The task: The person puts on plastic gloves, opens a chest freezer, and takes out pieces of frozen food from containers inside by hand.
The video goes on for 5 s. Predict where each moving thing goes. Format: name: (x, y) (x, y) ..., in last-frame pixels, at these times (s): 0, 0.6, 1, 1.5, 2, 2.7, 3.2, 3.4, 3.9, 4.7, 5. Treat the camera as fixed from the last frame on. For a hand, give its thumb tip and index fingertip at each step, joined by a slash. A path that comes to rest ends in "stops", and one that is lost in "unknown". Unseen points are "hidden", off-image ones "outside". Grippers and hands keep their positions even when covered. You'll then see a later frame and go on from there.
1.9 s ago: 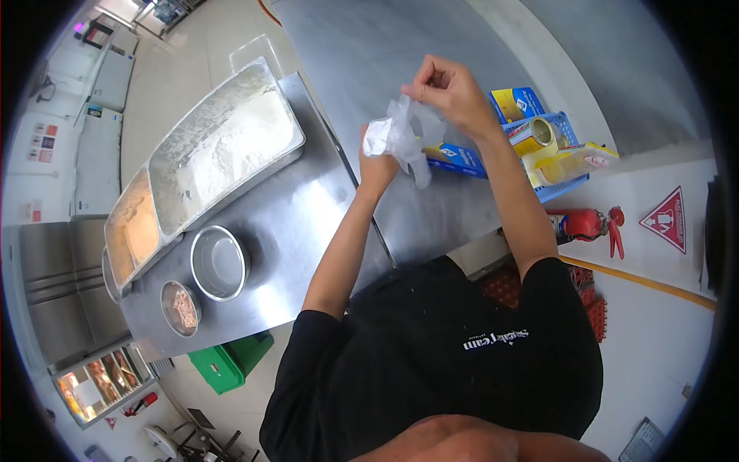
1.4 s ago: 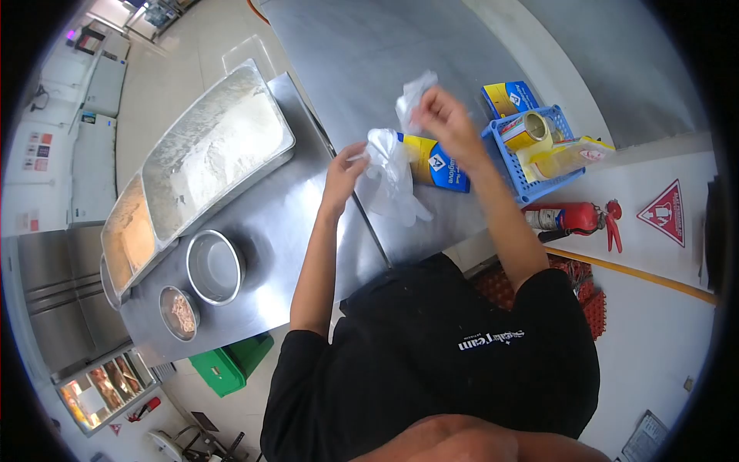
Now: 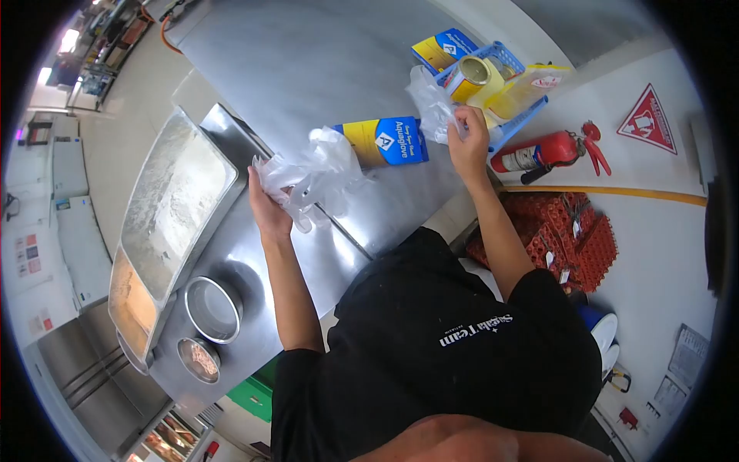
bunch of clear plastic gloves: (330, 156) (336, 154) (359, 134) (367, 135) (366, 197) (366, 197) (366, 197) (366, 197) (366, 197) hidden hidden
clear plastic glove: (432, 104) (457, 141) (459, 149) (459, 149) (459, 149) (459, 149) (459, 149) (459, 149) (459, 149) hidden hidden
clear plastic glove: hidden hidden hidden hidden (350, 189) (318, 235) (364, 336) (387, 352) (377, 377) (381, 448) outside
clear plastic glove: hidden hidden hidden hidden hidden (406, 189) (415, 249) (385, 316) (385, 361) (373, 460) outside
left hand: (250, 169)/(272, 159) (368, 175)/(351, 151) (392, 170)/(380, 140) (385, 174)/(378, 152) (329, 180)/(330, 161) (303, 227)/(305, 215) (369, 347)/(369, 334) (398, 358)/(393, 346) (402, 376)/(394, 371) (388, 448)/(376, 445) outside
right hand: (450, 123)/(453, 113) (432, 139)/(454, 127) (429, 161)/(447, 140) (417, 167)/(428, 150) (394, 195)/(387, 185) (422, 196)/(429, 185) (416, 257)/(411, 247) (398, 321)/(386, 313) (392, 368)/(385, 370) (340, 457)/(340, 454) outside

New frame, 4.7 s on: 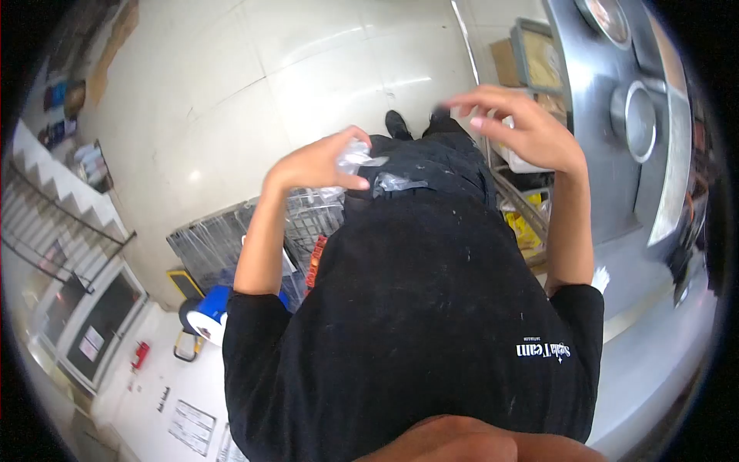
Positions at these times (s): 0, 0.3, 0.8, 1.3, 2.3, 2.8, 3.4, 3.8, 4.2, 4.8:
clear plastic glove: (356, 156) (238, 60) (139, 20) outside hidden hidden hidden hidden hidden hidden
clear plastic glove: (381, 163) (251, 102) (145, 6) outside hidden hidden hidden hidden hidden hidden
left hand: (362, 179)/(367, 146) (252, 51)/(234, 43) (125, 32)/(136, 27) unknown
right hand: (476, 123)/(453, 106) (289, 48)/(279, 16) outside unknown

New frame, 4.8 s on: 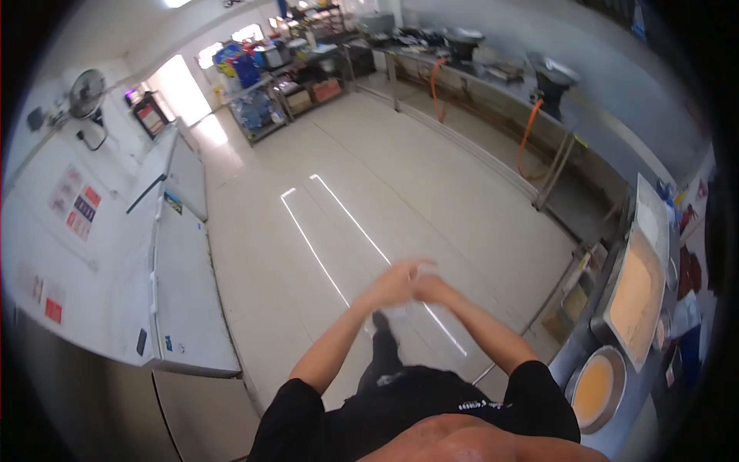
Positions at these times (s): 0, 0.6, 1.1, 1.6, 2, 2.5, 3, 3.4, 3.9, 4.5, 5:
clear plastic glove: (396, 330) (401, 176) hidden hidden hidden (460, 111) (466, 88) (453, 81) (455, 71) (463, 84) (492, 116)
clear plastic glove: (418, 281) (441, 153) (455, 149) (479, 137) (471, 119) (471, 108) (468, 85) (462, 77) (472, 65) hidden hidden
left hand: (416, 285)/(429, 266) (432, 161)/(433, 158) (450, 146)/(452, 143) (479, 128)/(480, 127) (467, 115)/(465, 115) (470, 103)/(470, 103) (472, 83)/(472, 83) (461, 77)/(462, 77) (464, 69)/(463, 69) (484, 77)/(484, 84) (520, 114)/(514, 119)
right hand: (413, 295)/(410, 289) (445, 154)/(435, 154) (456, 158)/(452, 152) (470, 144)/(468, 144) (472, 116)/(465, 119) (474, 108)/(467, 117) (469, 79)/(465, 91) (467, 73)/(464, 81) (477, 58)/(481, 67) (470, 100)/(476, 107) (482, 122)/(495, 135)

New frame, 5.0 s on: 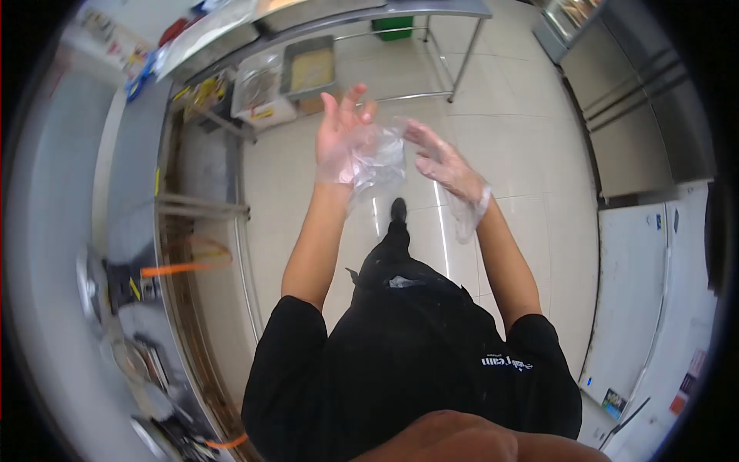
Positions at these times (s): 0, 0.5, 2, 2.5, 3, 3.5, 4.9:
clear plastic glove: (369, 162) (515, 70) outside outside outside outside hidden
left hand: (323, 98)/(366, 86) (514, 41)/(524, 35) outside outside outside outside outside
right hand: (412, 161)/(404, 129) (527, 52)/(525, 61) outside outside outside outside outside

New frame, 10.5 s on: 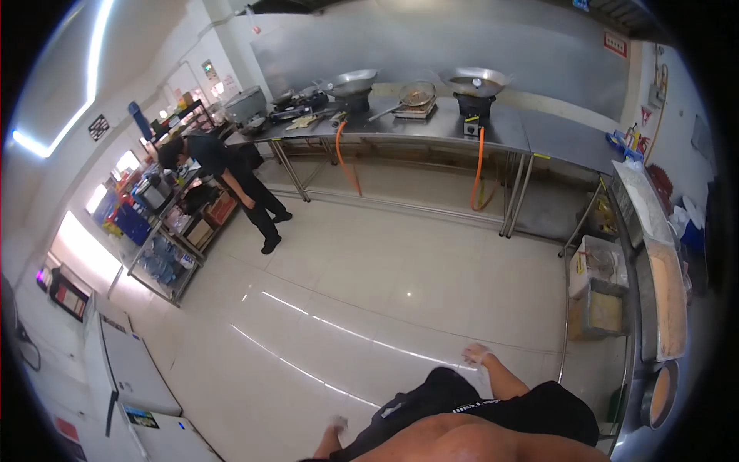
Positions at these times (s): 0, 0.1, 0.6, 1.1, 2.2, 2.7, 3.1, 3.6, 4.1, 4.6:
small wire mesh strainer: hidden hidden (415, 96) (415, 96) (410, 85) (400, 78) (424, 50) (490, 74) (467, 75) (449, 74)
left hand: (350, 419)/(348, 419) (338, 375)/(335, 373) (352, 267)/(351, 274) (330, 218)/(331, 221) (334, 127)/(337, 128) (334, 126)/(336, 127) (332, 129)/(336, 132) (337, 148)/(337, 152) (355, 163)/(360, 170) (362, 156)/(363, 164)
right hand: (462, 359)/(464, 360) (474, 367)/(477, 367) (442, 240)/(446, 244) (380, 140)/(380, 144) (406, 101)/(407, 103) (396, 94)/(398, 97) (421, 75)/(424, 76) (491, 75)/(495, 76) (465, 80)/(468, 81) (458, 79)/(462, 81)

